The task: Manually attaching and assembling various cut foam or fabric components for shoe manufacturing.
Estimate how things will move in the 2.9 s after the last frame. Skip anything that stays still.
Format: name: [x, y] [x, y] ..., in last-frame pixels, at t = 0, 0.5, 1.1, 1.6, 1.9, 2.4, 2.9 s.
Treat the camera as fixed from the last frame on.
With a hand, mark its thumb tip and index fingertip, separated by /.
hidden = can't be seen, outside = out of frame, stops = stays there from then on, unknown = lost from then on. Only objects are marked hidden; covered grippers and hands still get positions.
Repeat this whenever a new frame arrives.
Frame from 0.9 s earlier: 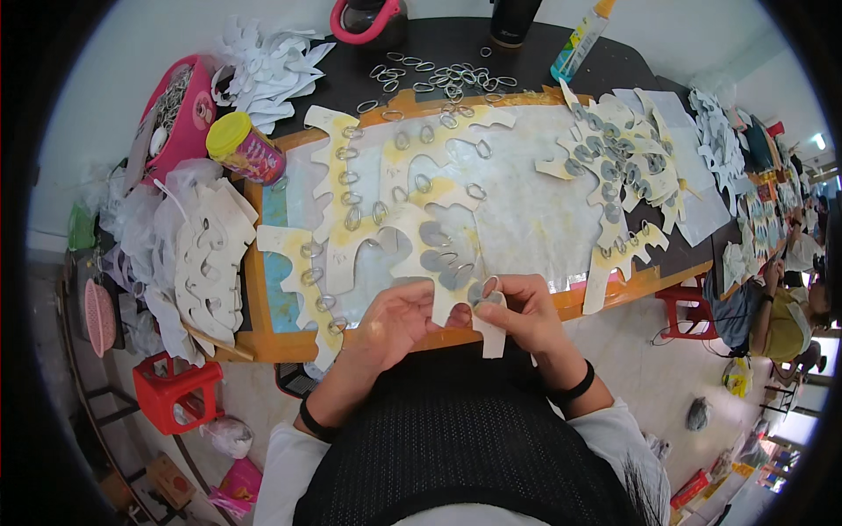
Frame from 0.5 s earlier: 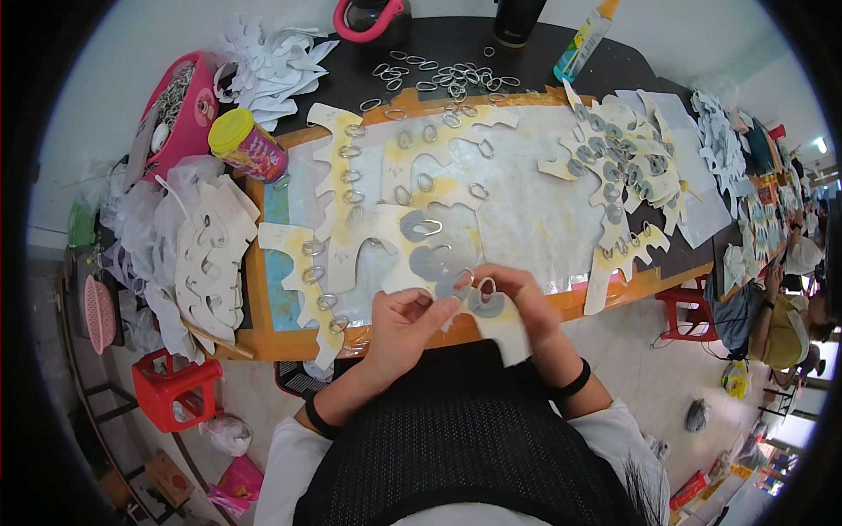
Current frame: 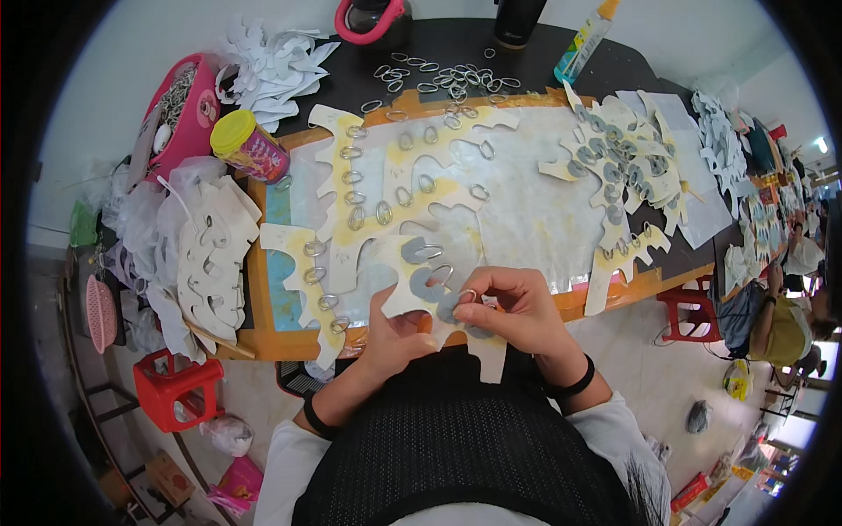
cream shoe eyestay piece with grey tabs and metal rings: [428, 296] [401, 270] [393, 271] [410, 279] [407, 280] [421, 278] [472, 260]
left hand: [443, 318]/[434, 281] [430, 279]/[428, 258] [426, 274]/[424, 260] [422, 292]/[418, 265] [442, 301]/[448, 294] [439, 299]/[445, 270] [460, 304]/[460, 282]
right hand: [462, 307]/[464, 301] [461, 288]/[470, 277] [453, 295]/[466, 291] [459, 294]/[464, 290] [456, 296]/[456, 298] [467, 288]/[461, 286] [525, 264]/[525, 246]

